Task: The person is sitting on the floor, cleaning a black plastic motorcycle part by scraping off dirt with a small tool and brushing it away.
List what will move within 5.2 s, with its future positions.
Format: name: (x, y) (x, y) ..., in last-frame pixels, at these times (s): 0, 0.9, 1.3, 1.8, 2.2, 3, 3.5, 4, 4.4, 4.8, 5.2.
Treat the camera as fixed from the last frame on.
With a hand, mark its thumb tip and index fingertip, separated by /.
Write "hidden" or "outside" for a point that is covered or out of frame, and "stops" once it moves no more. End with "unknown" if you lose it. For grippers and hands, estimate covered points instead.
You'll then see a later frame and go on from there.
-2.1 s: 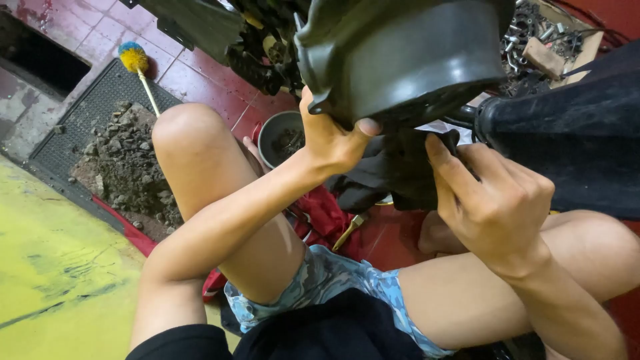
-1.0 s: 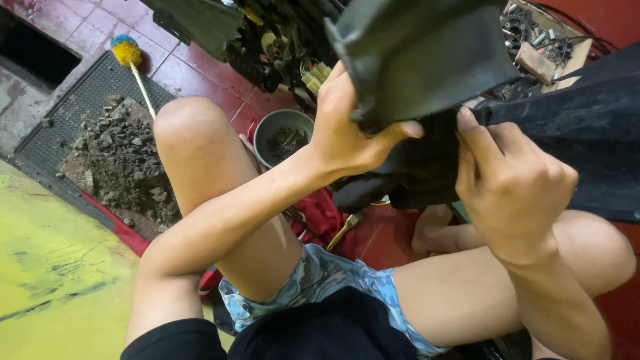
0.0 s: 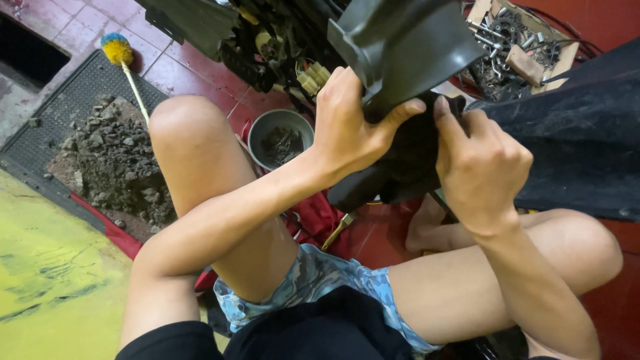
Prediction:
black plastic fan cover: (404, 48) (400, 45) (404, 46) (410, 49) (413, 57) (414, 58) (416, 62) (414, 67) stops
black cloth rag: (402, 162) (402, 164) (400, 167) (399, 171) (397, 174) (405, 172) (402, 174) (403, 175) (395, 178) stops
left hand: (419, 105)/(385, 80) (418, 83)/(385, 58) (423, 95)/(388, 71) (424, 109)/(391, 86) (423, 118)/(390, 94) (424, 122)/(390, 91) (423, 131)/(392, 92) (420, 135)/(395, 97) (417, 126)/(391, 100) (415, 122)/(396, 93) (419, 122)/(394, 82)
right hand: (449, 112)/(444, 101) (452, 116)/(447, 104) (448, 125)/(438, 103) (442, 130)/(430, 113) (437, 142)/(419, 122) (459, 121)/(455, 118) (448, 132)/(441, 120) (448, 139)/(438, 128) (421, 138)/(424, 131) (426, 139)/(423, 135) (423, 130)/(425, 127)

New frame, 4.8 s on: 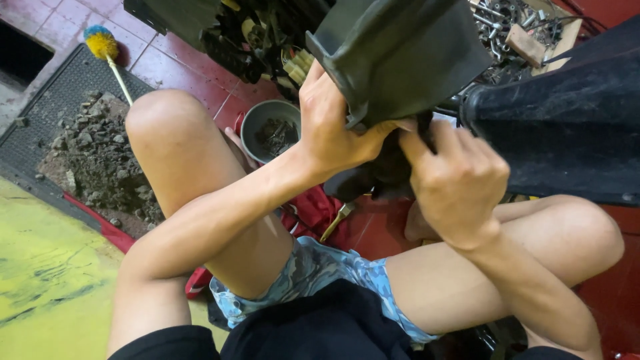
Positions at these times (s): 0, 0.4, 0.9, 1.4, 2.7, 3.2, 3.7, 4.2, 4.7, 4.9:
black plastic fan cover: (398, 57) (396, 56) (396, 53) (394, 52) (400, 37) (414, 47) (397, 55) (392, 51) (389, 39) (380, 36)
black cloth rag: (382, 170) (385, 169) (382, 169) (384, 165) (375, 154) (374, 167) (373, 175) (373, 175) (364, 176) (363, 173)
left hand: (404, 111)/(382, 82) (408, 112)/(380, 70) (415, 109)/(383, 74) (412, 101)/(382, 71) (378, 56)/(375, 46) (398, 99)/(399, 73) (400, 108)/(395, 92) (397, 99)/(391, 91) (398, 92)/(390, 81) (386, 85)/(381, 76)
right hand: (416, 129)/(413, 124) (413, 120)/(415, 116) (416, 130)/(409, 117) (424, 112)/(421, 106) (428, 126)/(416, 106) (418, 136)/(412, 118) (410, 138)/(400, 124) (408, 132)/(400, 122) (402, 132)/(398, 118) (397, 124)/(394, 111)

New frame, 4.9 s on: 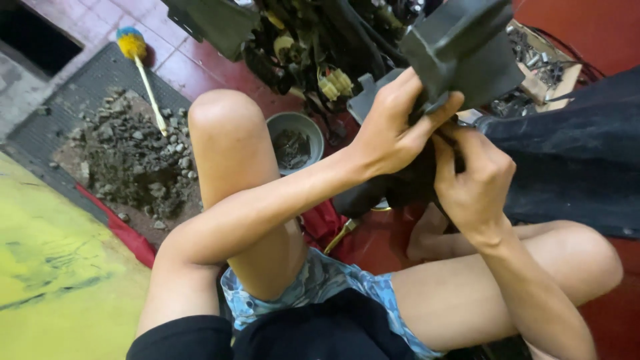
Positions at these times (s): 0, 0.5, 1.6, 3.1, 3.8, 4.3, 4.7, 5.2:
black plastic fan cover: (456, 60) (449, 49) (460, 72) (454, 69) (452, 72) (458, 84) (457, 87) (456, 89)
black cloth rag: (405, 182) (406, 176) (397, 171) (410, 176) (412, 176) (403, 189) stops
left hand: (454, 103)/(449, 95) (448, 90)/(447, 76) (381, 46)/(396, 42) (421, 124)/(413, 120) (423, 124)/(413, 127) (429, 135)/(417, 133) (425, 136)/(412, 139) (419, 137)/(418, 132)
right hand: (443, 141)/(444, 129) (443, 142)/(445, 125) (458, 159)/(454, 151) (449, 159)/(445, 134) (447, 162)/(444, 134) (447, 167)/(442, 156) (444, 168)/(439, 156) (441, 168)/(435, 151)

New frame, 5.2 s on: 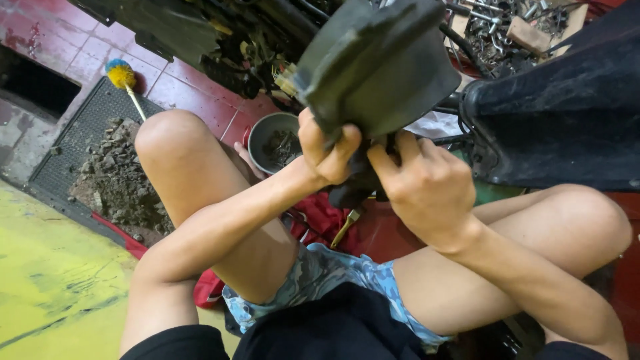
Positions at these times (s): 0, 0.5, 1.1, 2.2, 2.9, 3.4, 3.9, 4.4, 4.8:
black plastic fan cover: (378, 70) (370, 63) (348, 57) (352, 52) (364, 57) (374, 71) (380, 81) (378, 60) (368, 59)
black cloth rag: (360, 182) (361, 171) (364, 159) (368, 160) (384, 156) (385, 169) (397, 175) (381, 162) (376, 164)
left hand: (352, 128)/(354, 122) (342, 123)/(335, 125) (308, 113)/(313, 87) (325, 103)/(329, 104) (350, 112)/(351, 109) (376, 123)/(366, 117) (381, 150)/(378, 108) (372, 119)/(365, 114) (365, 114)/(356, 105)
right hand: (391, 153)/(380, 137) (399, 151)/(383, 131) (413, 138)/(400, 123) (409, 118)/(413, 126) (429, 111)/(424, 104) (425, 134)/(416, 120) (412, 133)/(409, 116) (417, 101)/(411, 116) (396, 114)/(394, 122)

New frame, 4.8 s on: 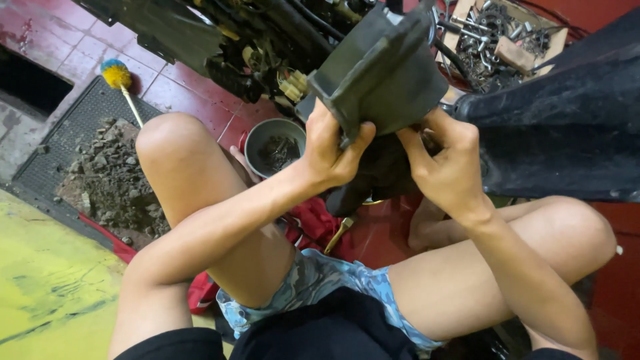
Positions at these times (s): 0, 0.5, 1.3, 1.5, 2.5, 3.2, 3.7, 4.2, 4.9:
black plastic fan cover: (378, 72) (343, 87) (353, 96) (358, 95) (366, 93) (363, 102) (368, 103) (361, 94) (360, 97)
black cloth rag: (380, 172) (410, 142) (415, 146) (425, 155) (435, 166) (435, 173) (435, 172) (425, 155) (418, 158)
left hand: (372, 124)/(364, 115) (381, 131)/(371, 109) (375, 147)/(382, 110) (375, 149)/(384, 114) (383, 147)/(393, 117) (379, 151)/(393, 122) (385, 150)/(398, 117) (378, 144)/(388, 116) (374, 147)/(384, 115)
right hand: (401, 125)/(399, 133) (458, 106)/(456, 87) (451, 112)/(454, 95) (456, 125)/(456, 109) (466, 133)/(467, 121) (463, 145)/(464, 135) (463, 138)/(465, 129) (464, 124)/(468, 109) (453, 119)/(456, 103)

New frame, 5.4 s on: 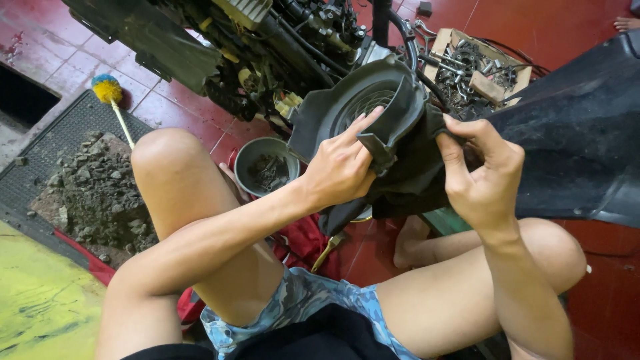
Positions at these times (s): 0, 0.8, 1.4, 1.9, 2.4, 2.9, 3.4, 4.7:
black plastic fan cover: (358, 114) (356, 122) (361, 122) (356, 125) (377, 113) (358, 79) (362, 84) (365, 109)
black cloth rag: (408, 174) (405, 170) (442, 138) (413, 158) (449, 135) (420, 152) (417, 154) (382, 170)
left hand: (372, 161)/(383, 133) (372, 165)/(378, 141) (380, 170)/(384, 149) (375, 167)/(377, 147) (384, 149)/(375, 145) (294, 55)/(327, 61) (325, 70)/(346, 63) (373, 135)/(365, 115)
right hand: (441, 138)/(444, 128) (444, 126)/(439, 109) (490, 101)/(497, 93) (442, 120)/(441, 102) (503, 100)/(510, 87) (492, 117)/(500, 104) (477, 112)/(487, 101) (415, 141)/(407, 129)

